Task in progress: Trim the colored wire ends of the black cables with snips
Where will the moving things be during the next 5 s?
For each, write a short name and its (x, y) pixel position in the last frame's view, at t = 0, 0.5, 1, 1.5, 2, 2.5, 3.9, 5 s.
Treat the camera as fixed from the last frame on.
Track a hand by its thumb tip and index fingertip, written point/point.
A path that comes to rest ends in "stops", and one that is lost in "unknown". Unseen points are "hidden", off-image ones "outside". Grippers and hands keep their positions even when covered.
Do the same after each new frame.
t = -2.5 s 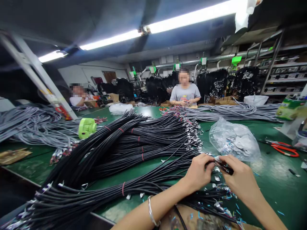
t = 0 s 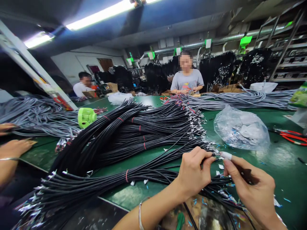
dark metal snips: (246, 174) (248, 180) (233, 172) (224, 168) (237, 172) (245, 169) (250, 170) (248, 175)
black cable with colored wire ends: (205, 159) (202, 157) (201, 158) (201, 159) (202, 161) (202, 160) (203, 160) (210, 165)
left hand: (211, 157)/(214, 161) (205, 153)/(210, 157) (207, 154)/(209, 158) (205, 154)/(208, 159) (206, 155)/(210, 158) (213, 156)/(218, 168) (218, 158)/(217, 162) (219, 163)/(224, 176)
right hand: (224, 163)/(220, 160) (224, 165)/(219, 160) (218, 163)/(214, 154) (217, 163)/(209, 161) (217, 162)/(212, 157) (225, 163)/(222, 155) (227, 160)/(230, 150) (228, 164)/(227, 166)

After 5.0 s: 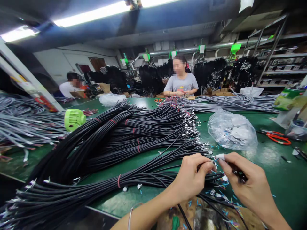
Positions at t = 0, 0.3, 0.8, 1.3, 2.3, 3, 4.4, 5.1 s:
dark metal snips: (238, 173) (234, 162) (233, 171) (233, 175) (235, 174) (238, 170) (243, 174) (244, 175)
left hand: (212, 163)/(217, 175) (212, 161)/(217, 154) (200, 167)/(216, 173) (201, 166)/(215, 175) (207, 161)/(206, 162) (214, 168)/(215, 174) (213, 164)/(214, 179) (213, 164)/(213, 180)
right hand: (221, 163)/(220, 165) (215, 159)/(214, 163) (218, 165)/(212, 154) (215, 170)/(208, 161) (217, 167)/(214, 161) (216, 165)/(220, 171) (222, 166)/(221, 171) (220, 168)/(219, 174)

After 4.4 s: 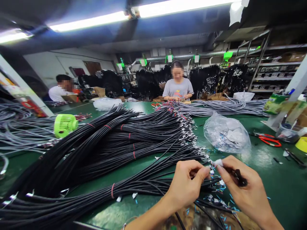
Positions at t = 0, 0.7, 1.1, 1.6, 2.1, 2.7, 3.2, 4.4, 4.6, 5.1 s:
dark metal snips: (237, 177) (239, 178) (241, 180) (238, 182) (238, 183) (237, 173) (240, 173) (237, 184) stops
black cable with colored wire ends: (201, 171) (201, 173) (201, 174) (202, 173) (202, 173) (204, 178) (202, 176) (199, 173) stops
left hand: (209, 168)/(211, 183) (209, 168)/(210, 185) (210, 170)/(211, 184) (211, 171)/(213, 184) (210, 170)/(212, 183) (213, 170)/(208, 194) (212, 176)/(210, 182) (204, 173)/(204, 178) (202, 173)/(204, 177) (201, 171)/(205, 174)
right hand: (217, 169)/(217, 175) (216, 171)/(215, 178) (217, 169)/(220, 177) (219, 172)/(217, 172) (219, 172)/(217, 174) (218, 170)/(215, 177) (217, 170)/(216, 179) (218, 177)/(211, 171) (217, 176)/(211, 170) (217, 174)/(211, 168)

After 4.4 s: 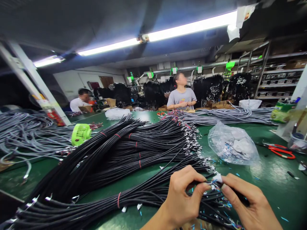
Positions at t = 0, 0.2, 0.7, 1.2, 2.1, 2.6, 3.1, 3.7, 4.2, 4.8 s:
dark metal snips: (241, 197) (241, 197) (240, 196) (241, 197) (241, 184) (237, 187) (250, 174) (235, 178) (283, 175) (242, 193)
black cable with colored wire ends: (202, 183) (202, 183) (203, 182) (204, 182) (206, 189) (204, 181) (202, 186) (202, 185) (202, 190) (207, 186)
left hand: (207, 183)/(207, 188) (206, 183)/(207, 187) (204, 181)/(208, 184) (205, 181)/(208, 183) (214, 187)/(217, 197) (212, 178)/(214, 195) (213, 176)/(209, 199) (214, 181)/(214, 194) (214, 181)/(213, 203) (216, 181)/(214, 198)
right hand: (222, 188)/(215, 182) (221, 187)/(215, 181) (220, 185)/(215, 179) (222, 186)/(215, 179) (221, 185)/(222, 190) (220, 183)/(221, 186) (229, 169)/(231, 177) (218, 179)/(218, 180) (248, 166)/(250, 171) (220, 183)/(220, 189)

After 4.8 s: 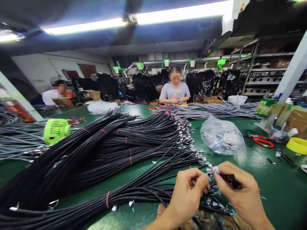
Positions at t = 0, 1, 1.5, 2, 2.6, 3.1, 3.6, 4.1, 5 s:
dark metal snips: (234, 182) (231, 190) (231, 183) (234, 181) (238, 181) (235, 175) (239, 177) (238, 177) (238, 186)
left hand: (211, 173)/(208, 189) (208, 171)/(205, 184) (212, 174)/(205, 185) (214, 177)/(204, 185) (212, 176)/(203, 185) (213, 177)/(208, 191) (213, 178)/(206, 190) (212, 178)/(207, 194) (212, 177)/(207, 190)
right hand: (214, 175)/(214, 180) (215, 179)/(214, 177) (212, 177)/(213, 185) (211, 176)/(207, 178) (217, 173)/(217, 182) (216, 171)/(215, 184) (217, 174)/(216, 186) (216, 175)/(218, 189) (218, 177)/(216, 176)

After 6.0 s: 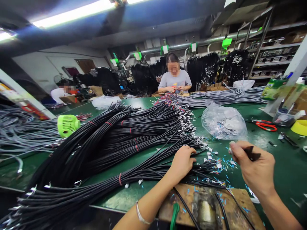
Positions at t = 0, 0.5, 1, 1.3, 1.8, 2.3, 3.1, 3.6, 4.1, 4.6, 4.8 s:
dark metal snips: (251, 154) (238, 156) (234, 156) (229, 157) (226, 164) (222, 160) (220, 164) (221, 161) (226, 167) (232, 170) (233, 178)
black cable with colored wire ends: (198, 153) (197, 156) (200, 155) (199, 155) (195, 153) (191, 154) (191, 155) (195, 160) (196, 162) stops
left hand: (198, 159)/(200, 157) (195, 156)/(196, 157) (206, 158)/(209, 146) (204, 157)/(209, 147) (197, 153)/(202, 153) (199, 153)/(200, 156) (199, 154)/(196, 160) (199, 151)/(196, 169) (202, 153)/(197, 171) (207, 158)/(206, 169) (208, 159)/(205, 165)
right hand: (231, 145)/(233, 157) (219, 148)/(225, 160) (216, 151)/(215, 148) (213, 154)/(212, 151) (211, 159)/(208, 151) (208, 157)/(208, 144) (206, 160)/(201, 153) (208, 161)/(206, 154) (210, 161)/(205, 158) (211, 161)/(210, 159) (213, 163)/(210, 163)

